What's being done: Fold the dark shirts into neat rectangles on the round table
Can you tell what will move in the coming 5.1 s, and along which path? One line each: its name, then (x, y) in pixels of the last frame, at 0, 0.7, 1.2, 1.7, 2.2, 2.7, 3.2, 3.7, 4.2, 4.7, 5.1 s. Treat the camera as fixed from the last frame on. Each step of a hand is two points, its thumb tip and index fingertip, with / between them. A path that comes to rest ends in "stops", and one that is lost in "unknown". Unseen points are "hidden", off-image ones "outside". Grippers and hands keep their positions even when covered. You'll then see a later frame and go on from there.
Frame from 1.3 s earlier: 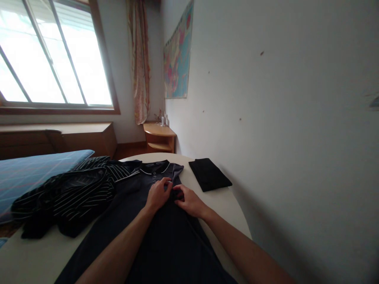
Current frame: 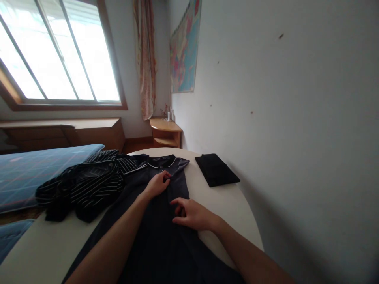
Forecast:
navy polo shirt with white trim: (160, 216) (161, 214) (164, 210) (162, 210) (161, 215) (161, 220) (159, 215) (158, 214) (158, 215) (162, 216) (164, 213)
left hand: (168, 179)/(170, 177) (168, 177)/(171, 173) (168, 172)/(170, 165) (170, 178)/(170, 167) (181, 232)/(187, 209) outside/(207, 253) (175, 269)/(186, 270) (184, 268)/(183, 267) outside/(198, 245) (192, 241)/(198, 229) (177, 187)/(180, 180)
right hand: (174, 221)/(169, 203) (177, 220)/(173, 202) (195, 229)/(186, 202) (187, 238)/(172, 225) (187, 207)/(183, 202) (184, 199)/(180, 198) (174, 179)/(168, 177) (172, 177)/(167, 177) (169, 182)/(166, 178) (176, 184)/(172, 181) (199, 166)/(193, 163)

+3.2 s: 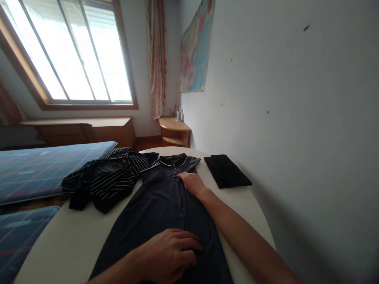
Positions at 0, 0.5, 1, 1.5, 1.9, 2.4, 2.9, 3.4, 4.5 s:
navy polo shirt with white trim: (169, 213) (168, 212) (168, 213) (172, 214) (172, 211) (172, 206) (173, 205) (173, 207) (186, 206)
left hand: (185, 267)/(196, 269) (194, 267)/(193, 267) outside/(208, 246) (202, 241)/(208, 231) (186, 187)/(190, 180) (186, 188)/(189, 179) (185, 186)/(189, 179) (186, 186)/(188, 180) (195, 177)/(195, 170)
right hand: (184, 179)/(177, 177) (181, 177)/(176, 176) (178, 181)/(175, 177) (185, 184)/(181, 180) (209, 167)/(203, 164) (200, 155)/(199, 156) (190, 154)/(189, 155) (187, 163)/(187, 161) (196, 188)/(197, 178)

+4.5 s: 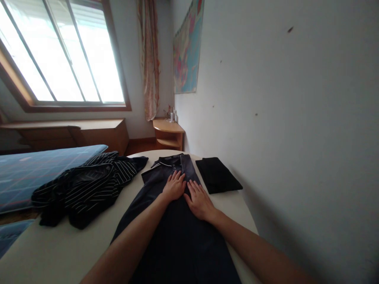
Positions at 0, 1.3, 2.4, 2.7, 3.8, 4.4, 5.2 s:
navy polo shirt with white trim: (175, 215) (170, 216) (172, 222) (168, 220) (168, 214) stops
left hand: (185, 182)/(185, 175) (133, 166)/(132, 165) (157, 243)/(162, 217) (126, 198)/(125, 184) (128, 206)/(148, 192) (132, 204)/(140, 190) (129, 205)/(137, 189)
right hand: (185, 195)/(187, 183) (187, 197)/(190, 185) (182, 196)/(186, 188) (158, 185)/(160, 175) (146, 166)/(146, 170) (148, 170)/(149, 169) (153, 166)/(157, 159)

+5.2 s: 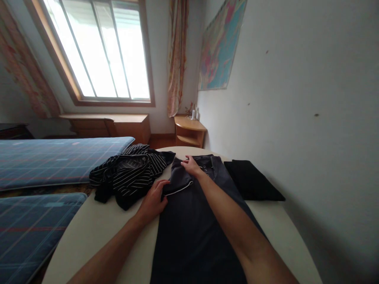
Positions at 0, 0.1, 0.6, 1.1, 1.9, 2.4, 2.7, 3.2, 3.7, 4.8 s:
left hand: (163, 197)/(171, 182) (162, 196)/(169, 181) (164, 192)/(169, 186) (165, 188)/(167, 188) (166, 190)/(170, 189) (167, 191)/(169, 191) (167, 191)/(169, 190) (161, 190)/(164, 187) (164, 187)/(165, 189) (177, 210)/(185, 201)
right hand: (182, 162)/(186, 156) (182, 167)/(187, 158) (190, 170)/(191, 164) (179, 183)/(180, 177) (183, 175)/(185, 167) (178, 169)/(185, 161) (177, 168)/(183, 162) (170, 176)/(174, 171) (165, 177)/(173, 170) (176, 181)/(172, 174)

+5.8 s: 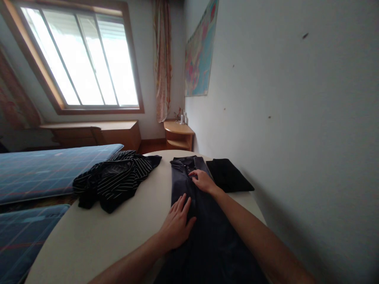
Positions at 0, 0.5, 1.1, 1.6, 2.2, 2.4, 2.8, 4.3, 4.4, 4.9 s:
navy polo shirt with white trim: (200, 215) (192, 207) (190, 209) (191, 211) (192, 209) (192, 208) (193, 209) (195, 219) (195, 220) (195, 216)
left hand: (193, 218)/(191, 199) (184, 202)/(183, 189) (158, 236)/(165, 213) (174, 262)/(190, 261) (186, 266)/(186, 272) (187, 262)/(187, 268) (191, 263)/(201, 262) outside/(215, 282) (190, 279)/(206, 252) (179, 202)/(181, 186)
right hand: (194, 178)/(189, 176) (192, 188)/(192, 178) (194, 196)/(191, 189) (193, 197)/(189, 190) (190, 178)/(189, 173) (186, 175)/(187, 175) (187, 169)/(187, 169) (185, 191)/(187, 181) (184, 190)/(187, 183) (179, 172)/(180, 171)

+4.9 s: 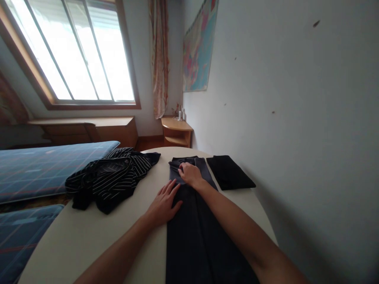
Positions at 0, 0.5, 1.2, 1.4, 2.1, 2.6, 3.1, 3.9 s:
navy polo shirt with white trim: (196, 215) (194, 208) (193, 205) (194, 205) (193, 206) (192, 206) (195, 210) (190, 203)
left hand: (180, 200)/(181, 184) (181, 203)/(183, 187) (180, 204)/(183, 187) (181, 204)/(183, 187) (181, 203)/(183, 187) (179, 201)/(182, 187) (183, 200)/(182, 186) (184, 185)/(187, 174)
right hand: (179, 169)/(180, 168) (169, 160)/(172, 161) (170, 161)/(173, 160) (171, 158)/(171, 158) (173, 157)/(170, 158) (167, 166)/(168, 161) (194, 177)/(196, 169) (193, 181)/(197, 172)

